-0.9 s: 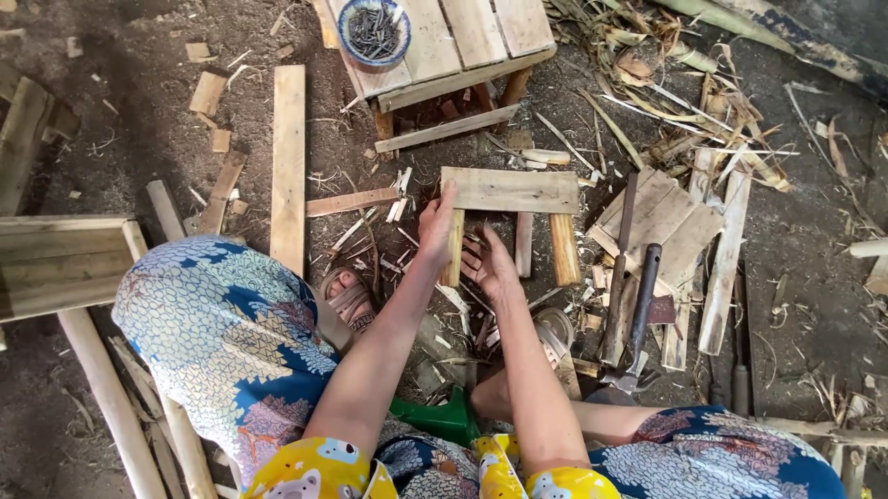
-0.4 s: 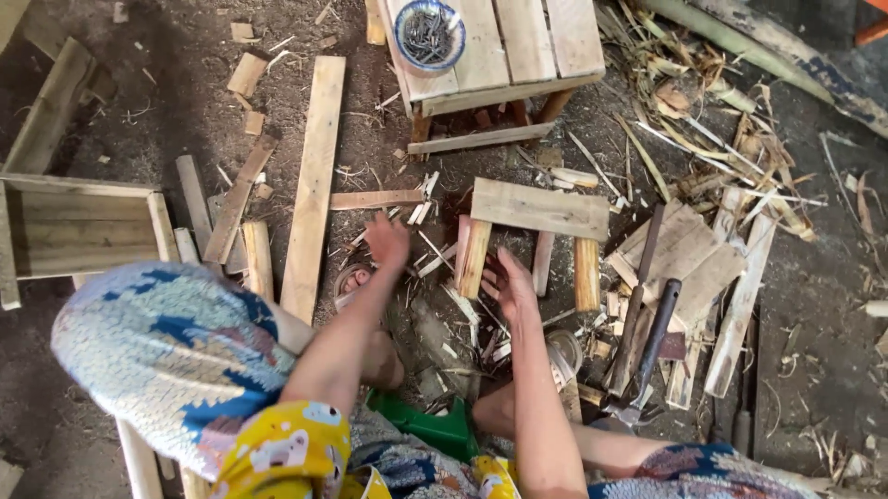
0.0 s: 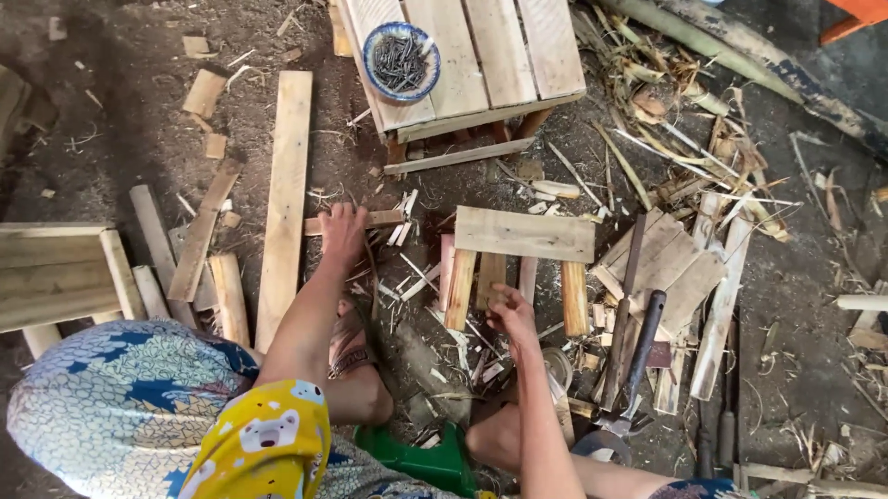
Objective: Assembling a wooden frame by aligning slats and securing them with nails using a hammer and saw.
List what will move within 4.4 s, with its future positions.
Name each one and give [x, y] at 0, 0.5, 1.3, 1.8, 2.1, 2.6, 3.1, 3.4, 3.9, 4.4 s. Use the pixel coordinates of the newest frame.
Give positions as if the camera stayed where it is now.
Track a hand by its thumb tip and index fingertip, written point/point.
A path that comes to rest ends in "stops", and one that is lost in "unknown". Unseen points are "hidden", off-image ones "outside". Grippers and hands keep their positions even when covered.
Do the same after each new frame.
small wooden stool frame with legs: [523, 245] [523, 245] [523, 245] [523, 245] [523, 242] [517, 236] [529, 246] [518, 230] [557, 269] [568, 273]
short thin brown wooden slat: [358, 220] [387, 209] [518, 295] [485, 304] [484, 310] [479, 308] [486, 310] [480, 301] hidden hidden
left hand: [355, 231]/[357, 207] [384, 191]/[377, 185] [469, 271]/[464, 254] [469, 282]/[462, 270] [485, 280]/[463, 268] [479, 289]/[456, 269] [488, 290]/[468, 266] [479, 286]/[456, 264] [507, 319]/[488, 290] [517, 322]/[500, 292]
right hand: [487, 304]/[491, 286] [483, 323]/[488, 314] [494, 298]/[502, 284] [470, 295]/[470, 291] [467, 296]/[467, 295] [461, 294]/[462, 295] [461, 299]/[463, 300] [455, 294]/[458, 291] [490, 276]/[495, 278] [503, 273]/[504, 278]

